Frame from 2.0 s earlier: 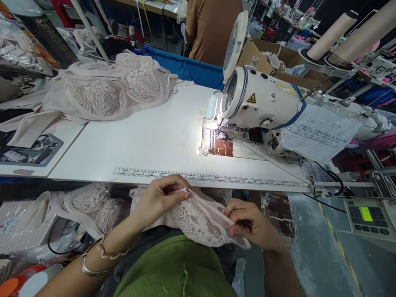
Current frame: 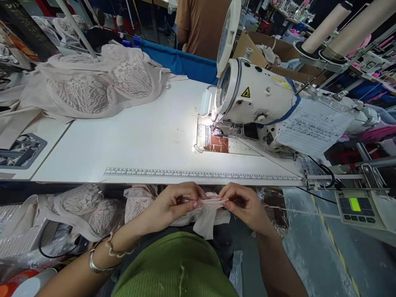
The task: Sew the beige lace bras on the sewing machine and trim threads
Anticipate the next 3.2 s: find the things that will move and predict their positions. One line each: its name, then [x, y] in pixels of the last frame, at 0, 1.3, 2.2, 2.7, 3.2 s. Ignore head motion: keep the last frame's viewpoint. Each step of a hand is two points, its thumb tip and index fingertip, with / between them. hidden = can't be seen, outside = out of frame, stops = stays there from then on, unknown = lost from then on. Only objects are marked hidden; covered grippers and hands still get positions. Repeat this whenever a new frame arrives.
beige lace bra: [204, 214] [204, 215] [201, 212] [229, 204] [136, 244]
left hand: [203, 201]/[194, 213] [217, 197]/[215, 204] [212, 192]/[211, 197] [218, 255]/[234, 218] [99, 287]/outside
right hand: [222, 200]/[224, 207] [224, 192]/[219, 199] [215, 203]/[216, 203] unknown

